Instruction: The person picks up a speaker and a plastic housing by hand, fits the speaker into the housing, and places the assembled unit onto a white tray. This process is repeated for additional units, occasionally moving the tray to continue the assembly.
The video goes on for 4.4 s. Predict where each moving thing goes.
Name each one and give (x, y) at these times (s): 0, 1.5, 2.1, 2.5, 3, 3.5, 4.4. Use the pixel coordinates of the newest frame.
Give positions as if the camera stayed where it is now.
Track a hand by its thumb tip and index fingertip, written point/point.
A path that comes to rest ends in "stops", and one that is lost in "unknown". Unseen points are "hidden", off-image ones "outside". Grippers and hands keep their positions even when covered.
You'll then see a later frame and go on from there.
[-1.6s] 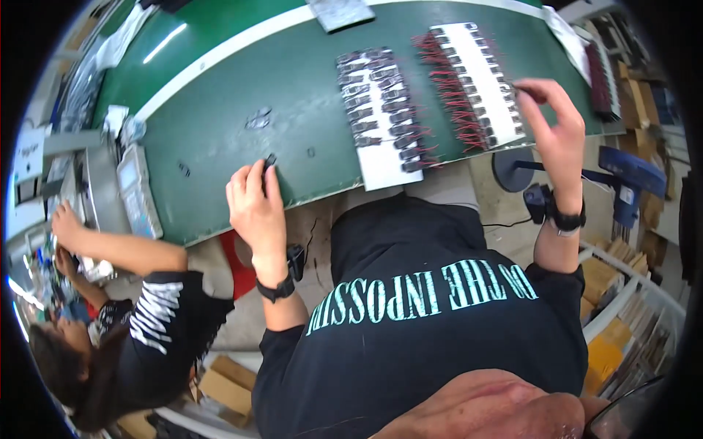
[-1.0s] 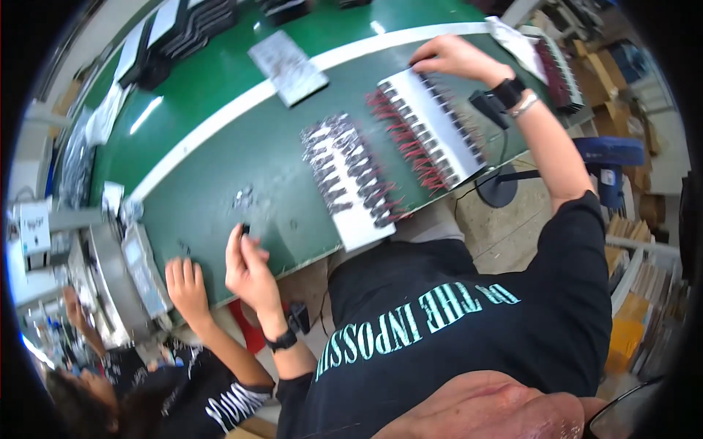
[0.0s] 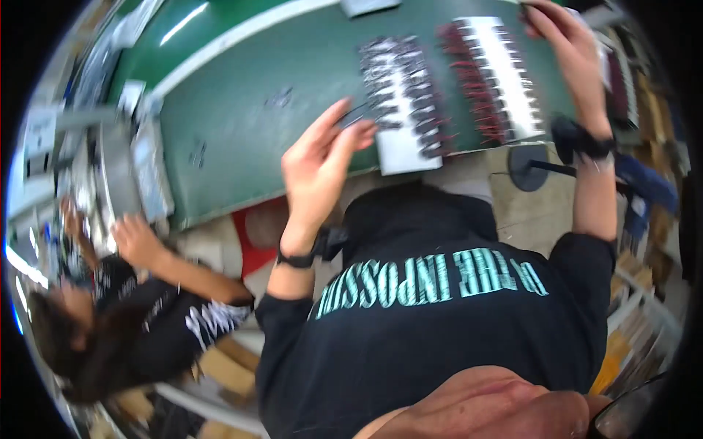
black plastic housing: (354, 115) (403, 133) (403, 138) (404, 156) (406, 141) (389, 138) (389, 138)
black plastic housing: (279, 102) (279, 102) (279, 102) (279, 102) (279, 102) (279, 102) (270, 133)
small speaker with red wires: (526, 13) (412, 130) (405, 138) (407, 155) (408, 141) (392, 138) (392, 138)
small speaker with red wires: (500, 31) (500, 31) (500, 31) (500, 31) (500, 31) (510, 43) (503, 133)
left hand: (352, 129)/(346, 101) (397, 146)/(394, 127) (400, 150)/(398, 132) (397, 163)/(399, 147) (393, 146)/(383, 144) (350, 144)/(348, 140) (275, 153)/(275, 143)
right hand: (535, 12)/(521, 4) (416, 127)/(407, 123) (409, 136)/(404, 121) (413, 159)/(409, 142) (535, 101)/(521, 89) (516, 49)/(512, 38) (516, 137)/(508, 119)

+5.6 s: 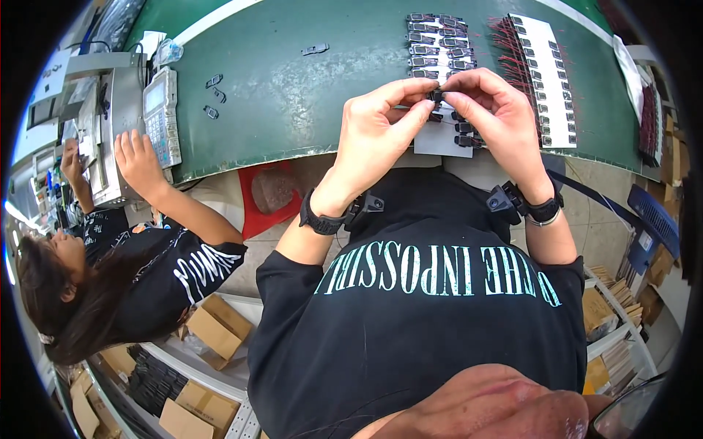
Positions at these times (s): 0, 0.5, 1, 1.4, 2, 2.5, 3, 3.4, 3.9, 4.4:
black plastic housing: (433, 97) (437, 104) (426, 119) (417, 117) (412, 114) (412, 114) (412, 114) (412, 114) hidden hidden
black plastic housing: (315, 49) (315, 49) (315, 49) (315, 49) (315, 49) (318, 45) (350, 55) (400, 92) (422, 94) (414, 96)
small speaker with red wires: (439, 95) (441, 104) (428, 119) (420, 117) (416, 114) (416, 114) (416, 114) (416, 114) hidden hidden
small speaker with red wires: (551, 45) (551, 45) (551, 45) (551, 45) (534, 34) (571, 35) (503, 103) (451, 101) (424, 89) (415, 93)
left hand: (427, 108)/(428, 83) (426, 113)/(430, 91) (419, 124)/(421, 110) (404, 119)/(398, 116) (339, 85)/(336, 82) (308, 48)/(311, 41) (345, 66)/(342, 59) (402, 101)/(407, 79) (409, 102)/(416, 82) (409, 99)/(417, 81)
right hand: (452, 97)/(447, 86) (451, 104)/(444, 90) (434, 120)/(429, 103) (542, 97)/(532, 78) (541, 38)/(538, 32) (574, 38)/(570, 30) (510, 107)/(494, 102) (463, 97)/(451, 77) (436, 92)/(424, 79) (432, 96)/(423, 81)

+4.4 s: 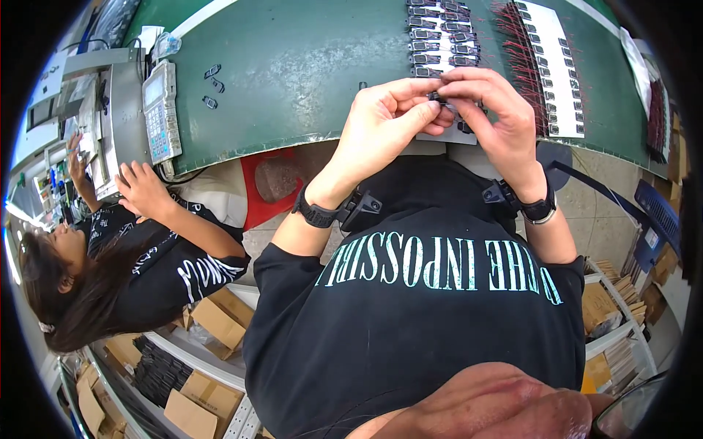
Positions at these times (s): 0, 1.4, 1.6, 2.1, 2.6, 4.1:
black plastic housing: (437, 98) (440, 104) (438, 106) (444, 106) (447, 101) (454, 96)
small speaker with red wires: (442, 98) (442, 102) (440, 105) (447, 106) (450, 101) (459, 95)
left hand: (434, 103)/(442, 82) (433, 114)/(433, 98) (429, 113)/(426, 103) (431, 111)/(431, 107) (434, 100)/(432, 98) (443, 96)/(446, 99)
right hand: (458, 100)/(450, 84) (460, 110)/(454, 93) (459, 111)/(451, 95) (459, 115)/(456, 102) (466, 112)/(463, 96) (465, 102)/(462, 91)

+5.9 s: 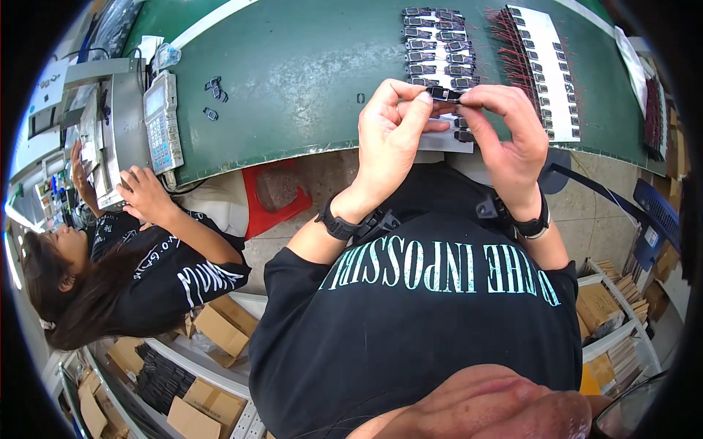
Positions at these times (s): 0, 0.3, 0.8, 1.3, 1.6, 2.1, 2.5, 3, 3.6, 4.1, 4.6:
black plastic housing: (443, 94) (440, 95) (442, 101) (441, 106) (432, 128) (430, 131) (423, 127) stops
black plastic housing: (216, 89) (216, 89) (216, 89) (216, 89) (216, 89) (216, 89) (216, 89) (216, 89) (257, 80) (294, 75) (315, 75)
black plastic housing: (212, 82) (212, 82) (212, 82) (212, 82) (212, 82) (212, 82) (212, 82) (212, 82) (258, 70) (294, 64) (331, 61)
small speaker with red wires: (446, 94) (442, 95) (444, 102) (444, 106) (434, 128) (433, 131) (428, 127) stops
small speaker with red wires: (557, 47) (557, 47) (557, 47) (557, 47) (557, 47) (557, 47) (557, 47) (558, 47) (559, 45) (610, 49) (539, 117)
left hand: (426, 94)/(430, 94) (429, 99)/(432, 97) (430, 104)/(432, 101) (430, 109)/(430, 106) (420, 128)/(415, 126) (418, 131)/(407, 134) (391, 129)/(384, 129) (260, 93)/(253, 93) (304, 81)/(262, 61) (286, 64)/(287, 57) (321, 89)/(312, 82)
right hand: (464, 107)/(464, 95) (455, 107)/(454, 93) (455, 104)/(450, 87) (448, 114)/(448, 98) (450, 129)/(440, 118) (567, 105)/(562, 86) (582, 57)/(577, 47) (566, 49)/(562, 40) (566, 52)/(561, 41) (610, 65)/(607, 49) (546, 124)/(541, 105)

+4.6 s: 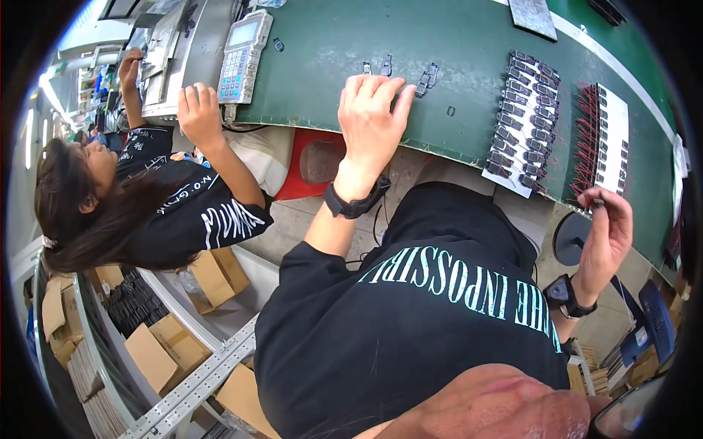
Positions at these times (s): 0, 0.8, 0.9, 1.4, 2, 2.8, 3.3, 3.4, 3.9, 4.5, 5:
black plastic housing: (423, 83) (524, 133) (526, 135) (529, 147) (543, 171) (555, 202) (574, 208) stops
small speaker with red wires: (599, 202) (520, 132) (520, 134) (521, 145) (535, 166) (544, 197) (562, 204) stops
left hand: (413, 95)/(407, 85) (504, 140)/(508, 115) (509, 144)/(513, 120) (512, 152)/(513, 131) (521, 171)/(527, 150) (514, 196)/(529, 185) (519, 195)/(537, 179) (525, 189)/(543, 169) (537, 165)/(549, 133) (546, 142)/(548, 98) (549, 107)/(552, 56)
right hand: (600, 208)/(602, 191) (530, 141)/(528, 127) (529, 141)/(527, 129) (531, 150)/(527, 138) (542, 174)/(545, 157) (550, 210)/(552, 201) (566, 216)/(569, 206) stops

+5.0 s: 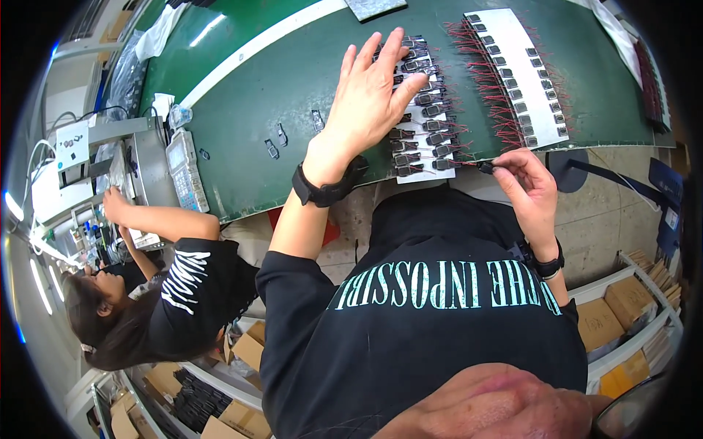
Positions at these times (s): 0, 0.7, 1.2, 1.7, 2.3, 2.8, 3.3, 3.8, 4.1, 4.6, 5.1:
black plastic housing: (487, 167) (486, 168) (485, 168) (488, 170) (475, 171) (475, 170) (474, 169) (477, 170) (474, 170) (506, 145) (509, 9)
small speaker with red wires: (485, 165) (484, 167) (483, 167) (486, 169) (473, 170) (472, 169) (472, 169) (474, 169) (472, 169) (504, 144) (507, 9)
left hand: (423, 84)/(398, 34) (411, 106)/(424, 70) (415, 133)/(436, 110) (393, 164)/(401, 148) (402, 182)/(404, 167) (411, 187)/(402, 152) (416, 188)/(403, 144) (414, 155)/(394, 109) (412, 125)/(390, 87) (420, 121)/(423, 105) (435, 154)/(435, 142)

